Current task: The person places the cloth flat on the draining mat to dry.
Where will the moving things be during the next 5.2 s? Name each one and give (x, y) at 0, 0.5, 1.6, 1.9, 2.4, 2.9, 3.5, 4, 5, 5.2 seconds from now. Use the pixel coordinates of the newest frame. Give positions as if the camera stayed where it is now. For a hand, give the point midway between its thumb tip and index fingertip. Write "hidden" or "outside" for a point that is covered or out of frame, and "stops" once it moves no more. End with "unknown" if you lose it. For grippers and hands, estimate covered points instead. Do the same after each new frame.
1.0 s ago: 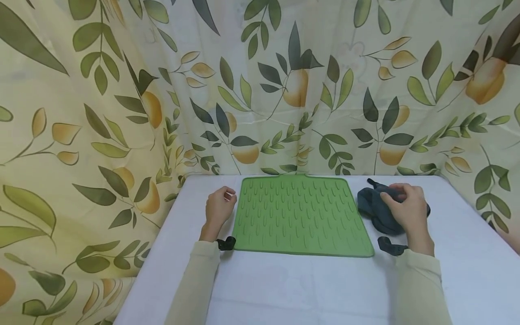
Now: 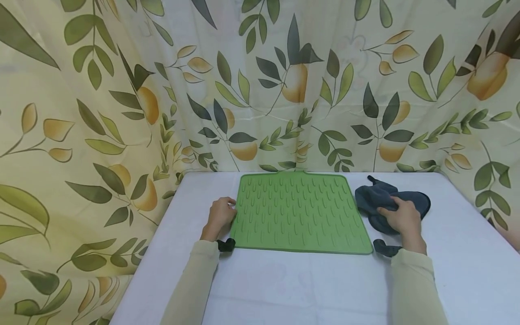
dark blue-gray cloth: (388, 206) (382, 204) (373, 185) (364, 185) (356, 184) (343, 184) (321, 187) (304, 196) (297, 206) (297, 206)
right hand: (396, 203) (403, 196) (399, 176) (391, 177) (382, 176) (369, 177) (346, 181) (328, 189) (309, 205) (311, 205)

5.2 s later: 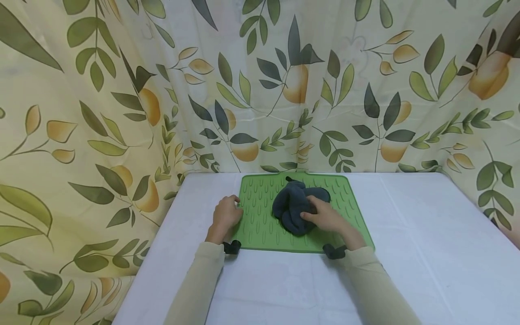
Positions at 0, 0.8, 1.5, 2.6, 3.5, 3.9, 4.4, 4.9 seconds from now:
left hand: (250, 205) (291, 221) (286, 217) (273, 212) (256, 222) (263, 223) (269, 217) (257, 219)
right hand: (313, 205) (331, 203) (338, 201) (342, 205) (356, 223) (353, 215) (345, 215) (356, 217)

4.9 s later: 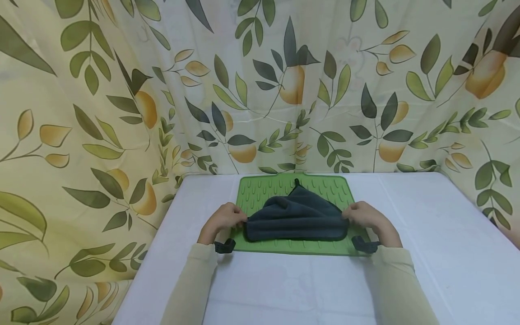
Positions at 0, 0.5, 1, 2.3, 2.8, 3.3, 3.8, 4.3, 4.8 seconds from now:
left hand: (255, 221) (259, 219) (267, 222) (253, 219) (259, 214) (264, 213) (255, 214) (258, 213) (262, 210)
right hand: (354, 218) (343, 207) (339, 207) (355, 216) (342, 204) (344, 206) (355, 213) (349, 210) (345, 205)

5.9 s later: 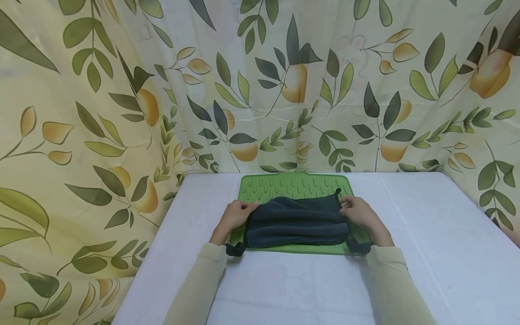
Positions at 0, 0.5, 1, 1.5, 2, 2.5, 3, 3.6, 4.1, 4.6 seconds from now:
dark blue-gray cloth: (297, 221) (299, 221) (301, 222) (302, 222) (299, 222) (299, 222) (298, 216) (296, 208) stops
left hand: (265, 210) (267, 212) (269, 221) (271, 227) (264, 214) (265, 208) (263, 199) (262, 184) (262, 178) (264, 179)
right hand: (349, 207) (345, 204) (345, 204) (346, 206) (349, 204) (350, 206) (350, 200) (348, 187) (344, 180) (342, 180)

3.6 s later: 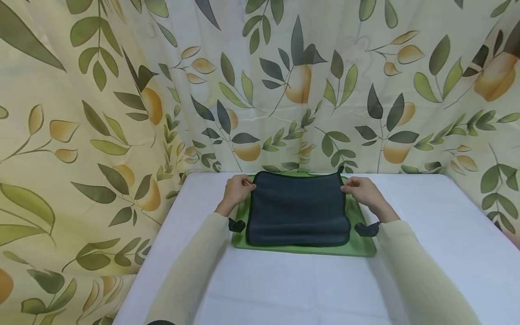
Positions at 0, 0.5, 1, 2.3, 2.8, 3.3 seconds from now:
left hand: (264, 184) (265, 178) (266, 179) (265, 216) (264, 221) (264, 227)
right hand: (350, 188) (346, 181) (344, 180) (350, 216) (349, 224) (350, 227)

